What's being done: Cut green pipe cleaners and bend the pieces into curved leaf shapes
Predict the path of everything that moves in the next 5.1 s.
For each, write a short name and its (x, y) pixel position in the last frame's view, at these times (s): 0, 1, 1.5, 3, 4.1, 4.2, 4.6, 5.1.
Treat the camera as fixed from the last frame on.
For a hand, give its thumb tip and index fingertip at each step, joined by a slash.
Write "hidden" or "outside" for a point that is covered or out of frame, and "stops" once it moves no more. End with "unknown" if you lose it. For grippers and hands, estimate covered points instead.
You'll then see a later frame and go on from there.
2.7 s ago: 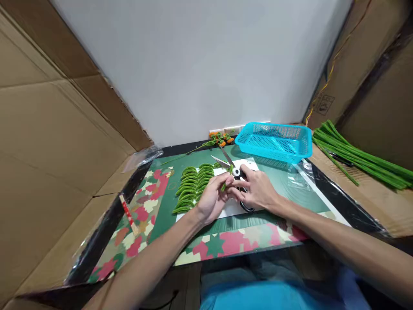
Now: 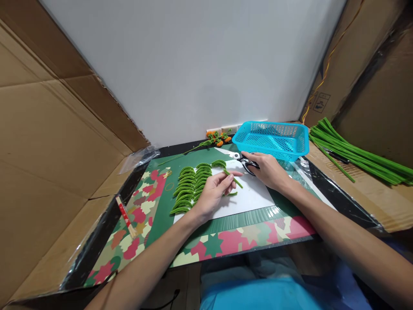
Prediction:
black and white scissors: (241, 159) (245, 161) (250, 160) stops
short bent green pipe cleaner piece: (235, 179) (242, 187) (236, 182) (230, 178) (230, 173) (231, 173) (233, 172) (229, 178)
left hand: (236, 174)/(242, 176) (246, 186)/(248, 182) (241, 181)/(242, 178) (238, 181)/(238, 176) (235, 174)/(228, 166) (234, 173)/(229, 167) (235, 173)/(233, 173) (231, 170)/(230, 178)
right hand: (248, 165)/(239, 153) (255, 164)/(251, 164) (245, 158)/(239, 158) (237, 173)/(236, 174) (234, 175)/(233, 176) (235, 174)/(235, 176) (237, 174)/(236, 176) (234, 182)/(231, 184)

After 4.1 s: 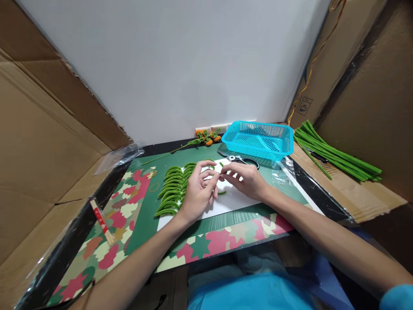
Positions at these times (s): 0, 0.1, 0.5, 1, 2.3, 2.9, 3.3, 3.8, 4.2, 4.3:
left hand: (224, 174)/(217, 167) (222, 173)/(218, 168) (223, 174)/(222, 173) (219, 171)/(219, 178) (219, 170)/(218, 182) (224, 174)/(221, 186) (227, 177)/(226, 182) (223, 178)/(219, 180) stops
right hand: (222, 176)/(222, 177) (224, 175)/(224, 177) (225, 174)/(225, 176) (223, 182)/(219, 185) (221, 182)/(217, 171) (224, 180)/(226, 181) (227, 176)/(229, 179) (222, 176)/(223, 180) stops

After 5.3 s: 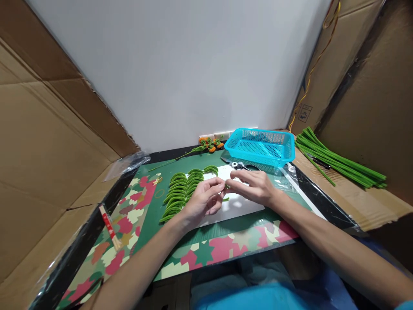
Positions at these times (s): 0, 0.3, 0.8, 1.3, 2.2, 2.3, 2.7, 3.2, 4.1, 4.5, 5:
short bent green pipe cleaner piece: (226, 184) (227, 188) (224, 183) (222, 182) (222, 178) stops
left hand: (228, 184)/(225, 191) (231, 189)/(228, 197) (223, 188)/(225, 190) (220, 179)/(221, 183) (220, 185)/(223, 188) (219, 186)/(225, 186) (224, 172)/(223, 187) (217, 181)/(218, 187) (221, 181)/(217, 189) (219, 182)/(219, 189) (224, 178)/(220, 184)
right hand: (230, 186)/(228, 183) (235, 186)/(227, 187) (223, 180)/(230, 189) (226, 180)/(224, 184) (220, 174)/(229, 185) (218, 174)/(229, 185) (225, 175)/(225, 182) (216, 175)/(225, 183) (220, 175)/(222, 184) (219, 177)/(226, 185) (222, 177)/(222, 182)

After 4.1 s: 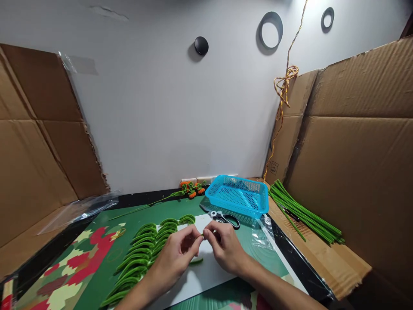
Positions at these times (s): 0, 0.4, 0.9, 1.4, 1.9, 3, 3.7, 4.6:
left hand: (203, 238)/(198, 250) (201, 240)/(200, 249) (207, 235)/(201, 243) (200, 250)/(198, 258) (205, 236)/(206, 244) (208, 238)/(206, 248) (210, 236)/(200, 246) (212, 241)/(203, 250)
right hand: (203, 231)/(204, 242) (201, 233)/(208, 244) (205, 233)/(204, 240) (201, 237)/(206, 250) (205, 230)/(211, 247) (206, 228)/(212, 243) stops

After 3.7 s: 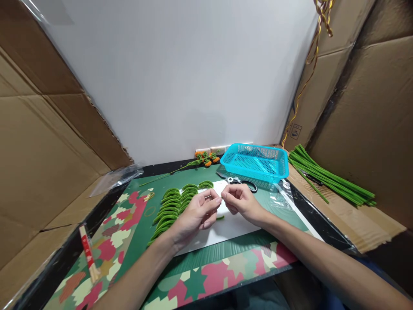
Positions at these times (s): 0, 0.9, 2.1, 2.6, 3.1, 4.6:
left hand: (225, 196)/(216, 205) (227, 200)/(219, 208) (227, 203)/(219, 209) (227, 204)/(220, 210) (225, 203)/(220, 212) (230, 206)/(224, 213)
right hand: (221, 193)/(228, 204) (223, 192)/(230, 203) (225, 198)/(225, 204) (226, 198)/(225, 202) (226, 199)/(229, 205) (228, 200)/(237, 210)

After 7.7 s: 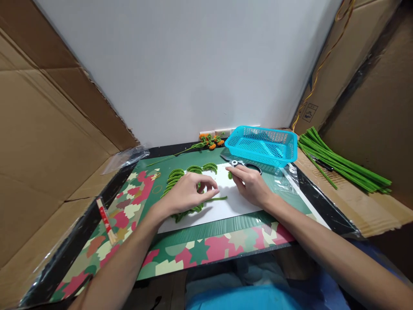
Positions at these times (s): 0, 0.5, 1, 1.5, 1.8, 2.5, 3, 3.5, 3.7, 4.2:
short bent green pipe cleaner piece: (230, 176) (229, 180) (227, 185) (221, 187) stops
long green pipe cleaner: (320, 170) (320, 170) (320, 170) (320, 170) (316, 166) (309, 161) (266, 156) (201, 170) (209, 181) (209, 182)
left hand: (218, 191)/(217, 192) (213, 198)/(211, 201) (219, 188)/(219, 192) (217, 187)/(219, 190) unknown
right hand: (234, 174)/(224, 171) (231, 180)/(228, 183) (230, 185)/(230, 189) (245, 178)/(244, 181) (300, 147)/(297, 152) (317, 165)/(316, 169) (285, 167)/(289, 170) (222, 183)/(219, 186) (225, 188)/(216, 190) (221, 162)/(220, 162)

